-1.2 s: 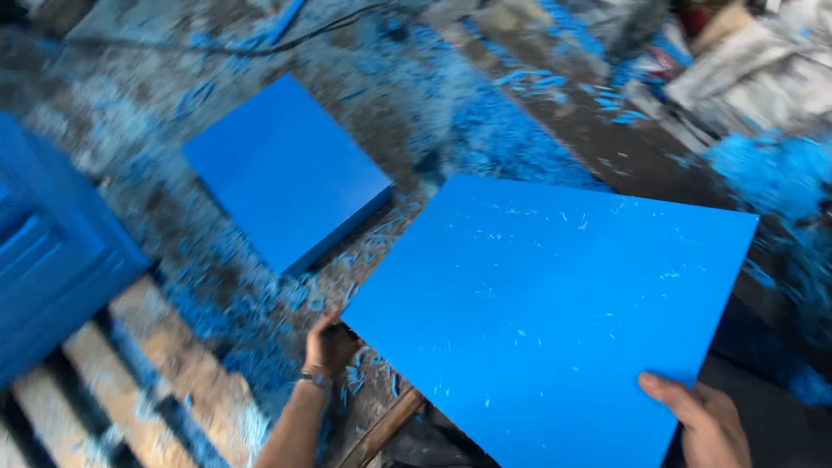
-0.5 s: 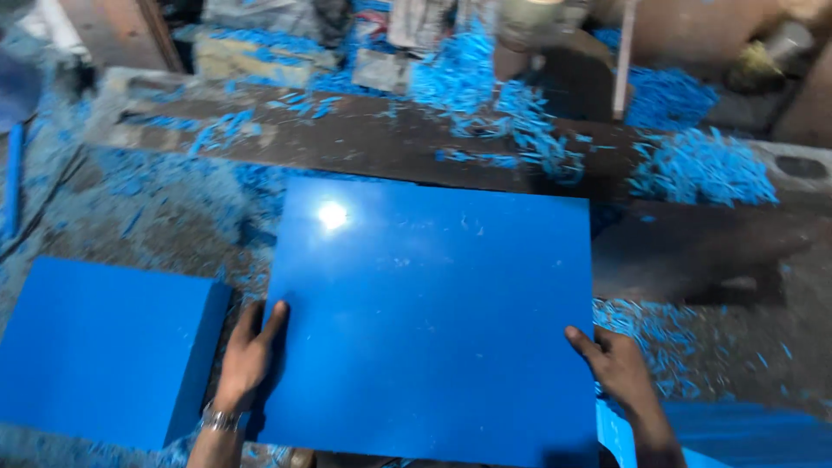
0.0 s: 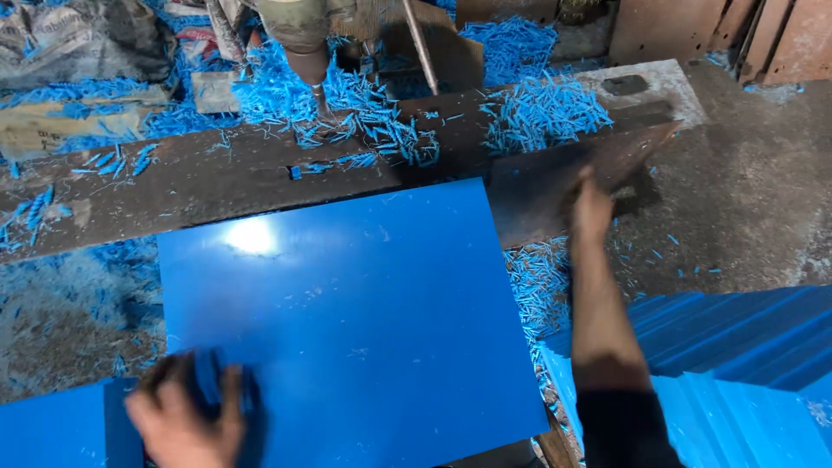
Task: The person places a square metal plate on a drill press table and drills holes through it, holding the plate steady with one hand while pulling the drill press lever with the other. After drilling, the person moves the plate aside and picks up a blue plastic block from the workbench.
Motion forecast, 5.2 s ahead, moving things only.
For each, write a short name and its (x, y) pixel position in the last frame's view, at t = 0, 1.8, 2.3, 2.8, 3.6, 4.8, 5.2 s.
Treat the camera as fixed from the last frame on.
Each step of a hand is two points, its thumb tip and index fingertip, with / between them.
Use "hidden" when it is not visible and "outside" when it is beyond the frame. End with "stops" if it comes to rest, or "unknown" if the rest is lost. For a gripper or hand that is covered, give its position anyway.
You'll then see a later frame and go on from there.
blue plastic sheet: (348, 335) outside outside outside hidden hidden hidden
brown metal plate with four corner holes: (559, 189) hidden (539, 234) (391, 322) (369, 335) (325, 322) (297, 315)
left hand: (232, 369)/(182, 356) (427, 284)/(434, 275) (417, 266)/(419, 266) (192, 398)/(205, 393) (180, 408)/(188, 411) (173, 388)/(159, 404) (148, 398)/(145, 403)

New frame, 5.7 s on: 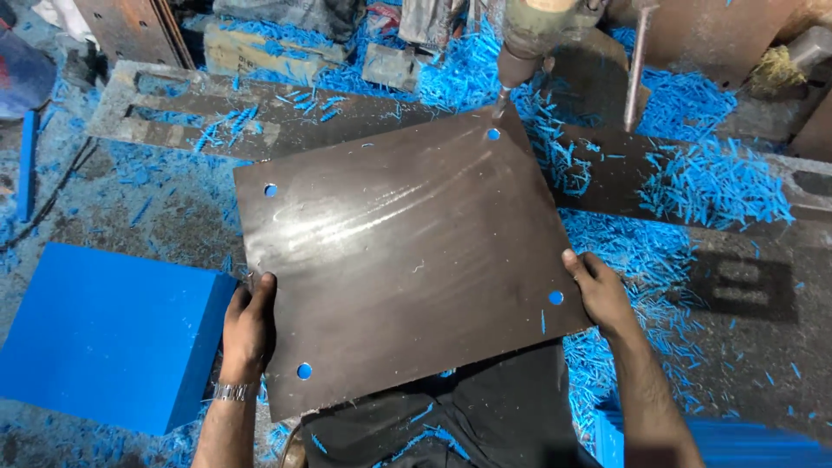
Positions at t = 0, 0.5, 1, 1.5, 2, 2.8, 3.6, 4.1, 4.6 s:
brown metal plate with four corner holes: (410, 260) (412, 254) (410, 244) (424, 241) (433, 247) (420, 252) (421, 251) (430, 243) (426, 260)
left hand: (276, 270)/(262, 278) (274, 266)/(260, 276) (273, 259)/(265, 268) (289, 238)/(282, 250) (298, 251)/(294, 264) (273, 271)/(278, 286) (286, 277)/(259, 283) (353, 255)/(332, 247) (440, 198)/(416, 174)
right hand: (560, 253)/(562, 276) (568, 248)/(569, 270) (569, 235)/(576, 250) (585, 252)/(593, 265) (594, 260)/(598, 276) (593, 274)/(599, 295) (602, 273)/(621, 280) unknown

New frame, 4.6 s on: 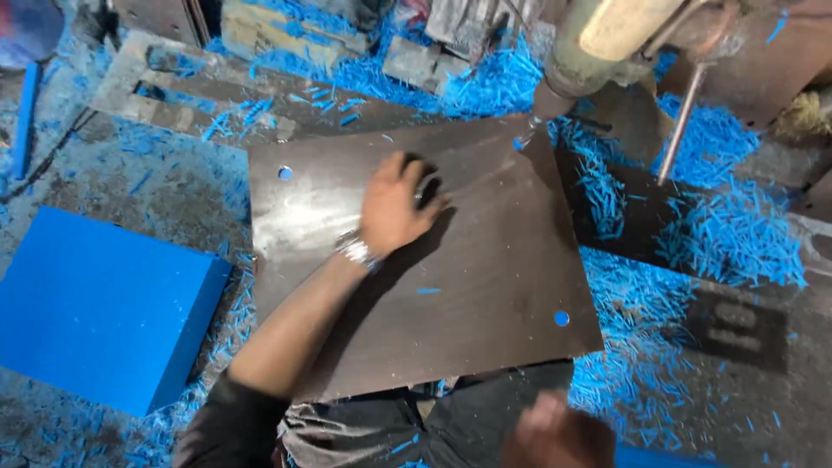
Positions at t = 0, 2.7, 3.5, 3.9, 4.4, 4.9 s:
brown metal plate with four corner holes: (422, 260) (406, 256) (404, 252) stops
drill press feed lever: (680, 124) (699, 120) (671, 122) (666, 122) stops
left hand: (447, 197)/(426, 169) (486, 165)/(451, 114) stops

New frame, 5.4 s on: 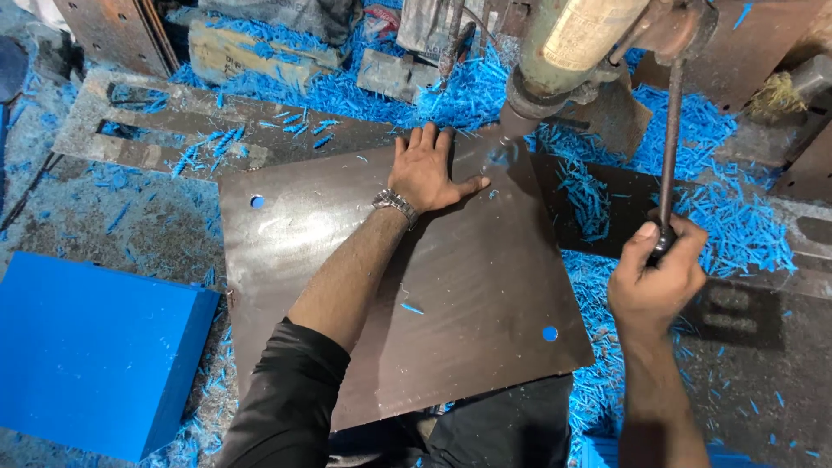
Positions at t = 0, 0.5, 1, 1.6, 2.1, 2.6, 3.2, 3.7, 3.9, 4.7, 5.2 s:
drill press feed lever: (671, 149) (670, 148) (657, 149) (648, 137) (641, 138) (639, 133) (636, 127) (630, 122) (629, 115) (628, 103) (624, 94)
right hand: (651, 231)/(664, 220) (646, 226)/(660, 222) (625, 225)/(642, 220) (612, 212)/(631, 206) (601, 203)/(617, 199) (596, 197)/(617, 195) (592, 183)/(614, 182) (590, 171)/(613, 167) (587, 162)/(613, 158) (584, 140)/(612, 139) (585, 118)/(623, 112)

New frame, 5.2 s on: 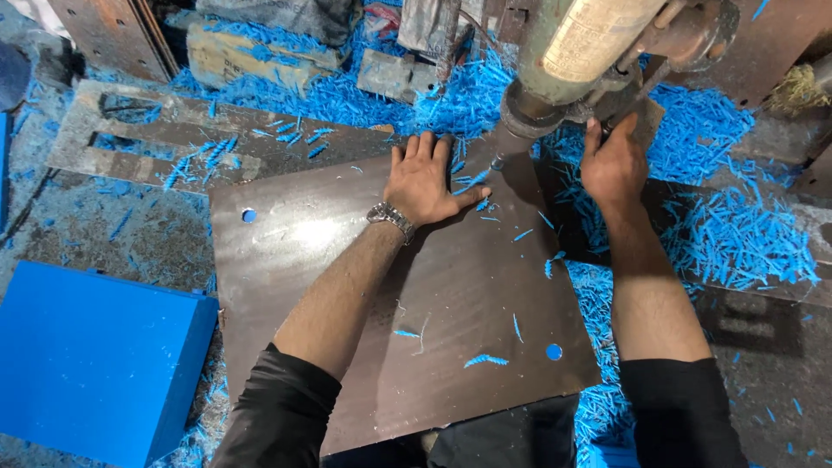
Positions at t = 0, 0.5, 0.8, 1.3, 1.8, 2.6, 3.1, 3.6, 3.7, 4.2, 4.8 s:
brown metal plate with four corner holes: (400, 292) (402, 296) (404, 295) (406, 301) (408, 307) (405, 305) (409, 307) (409, 311) (406, 316) (406, 347) (400, 361)
drill press feed lever: (634, 99) (628, 91) (632, 84) (635, 76) (645, 73) (650, 74) (645, 169) (691, 167) stops
left hand: (486, 195)/(447, 142) (482, 196)/(445, 144) (483, 196)/(446, 142) (484, 199)/(445, 146) (485, 201)/(442, 150) (481, 207)/(444, 156) (486, 212)/(445, 160) (494, 220)/(452, 167) (496, 227)/(455, 174) (479, 257)/(432, 205) outside
right hand: (594, 124)/(634, 117) (597, 110)/(637, 98) (602, 103)/(642, 87) (602, 106)/(631, 84) (639, 80)/(625, 63) (630, 52)/(622, 44) (609, 244)/(622, 243) outside outside/(795, 130) (720, 352)/(682, 361) (595, 334)/(599, 317)

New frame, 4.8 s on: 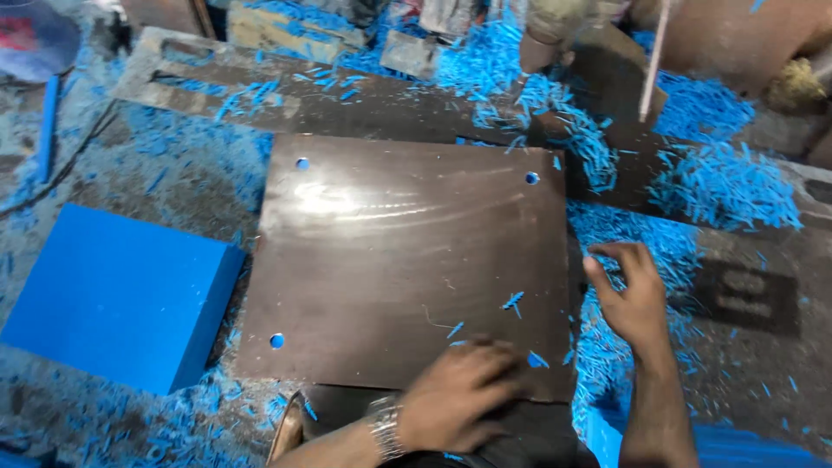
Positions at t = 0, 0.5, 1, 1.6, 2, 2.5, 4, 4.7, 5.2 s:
brown metal plate with four corner holes: (410, 264) (413, 270) (389, 270) (422, 298) (442, 270) (449, 255) (443, 260) (444, 257) (449, 256)
left hand: (502, 430)/(524, 380) (352, 375)/(353, 327) (264, 295)/(246, 256) (312, 274)/(297, 248) (330, 238)/(321, 211) (340, 227)/(328, 203) (506, 142)/(476, 100) (514, 144)/(473, 98) (517, 146)/(476, 104)
right hand: (590, 264)/(596, 250) (542, 181)/(558, 160) (536, 294)/(573, 288) (546, 446)/(573, 417) (547, 427)/(586, 397) (559, 420)/(597, 383) (597, 411)/(587, 404) (647, 383)/(626, 377) unknown

